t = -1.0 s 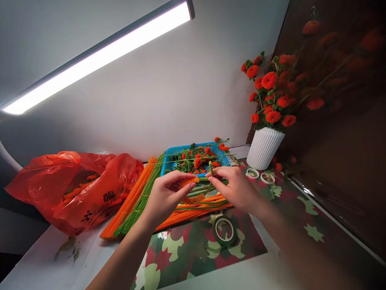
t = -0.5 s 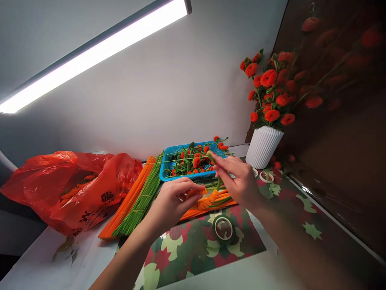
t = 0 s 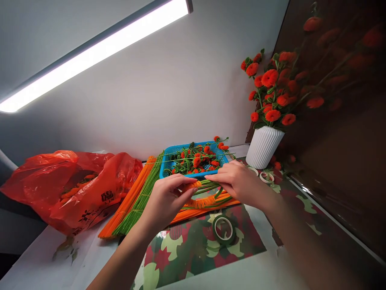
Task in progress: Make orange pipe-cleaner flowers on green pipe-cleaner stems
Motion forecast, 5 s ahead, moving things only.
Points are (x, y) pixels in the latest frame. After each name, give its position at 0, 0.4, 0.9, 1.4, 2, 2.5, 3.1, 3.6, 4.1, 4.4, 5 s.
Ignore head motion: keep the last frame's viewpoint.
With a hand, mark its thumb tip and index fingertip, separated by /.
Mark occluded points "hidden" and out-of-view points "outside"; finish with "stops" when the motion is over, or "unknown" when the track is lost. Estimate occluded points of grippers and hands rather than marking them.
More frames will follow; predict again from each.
green pipe-cleaner stems with orange coils: (201, 187) (200, 185) (202, 184) (197, 175) (198, 178) (198, 180) (198, 179) (200, 184) (197, 176) (200, 177) (202, 184)
left hand: (196, 189)/(198, 185) (198, 187)/(196, 173) (193, 186)/(197, 180) (187, 178)/(186, 169) (187, 180)/(192, 174) (188, 181)/(191, 174) (187, 181)/(189, 173) (192, 190)/(197, 186) (187, 176)/(186, 170) (190, 182)/(191, 174) (196, 190)/(198, 187)
right hand: (219, 180)/(205, 180) (211, 180)/(199, 179) (211, 179)/(213, 186) (207, 177)/(207, 173) (208, 180)/(205, 177) (215, 200)/(203, 176) (205, 185)/(204, 175) (209, 179)/(208, 183) (210, 175)/(209, 178) (214, 173)/(212, 179) (212, 179)/(211, 185)

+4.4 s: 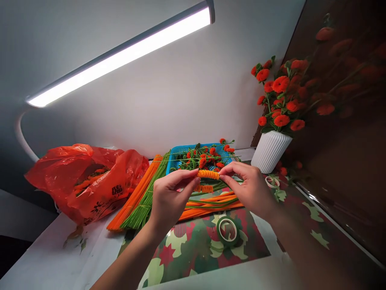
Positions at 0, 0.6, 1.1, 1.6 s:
left hand: (199, 181)/(200, 173) (204, 189)/(206, 186) (202, 184)/(202, 178) (204, 188)/(205, 184)

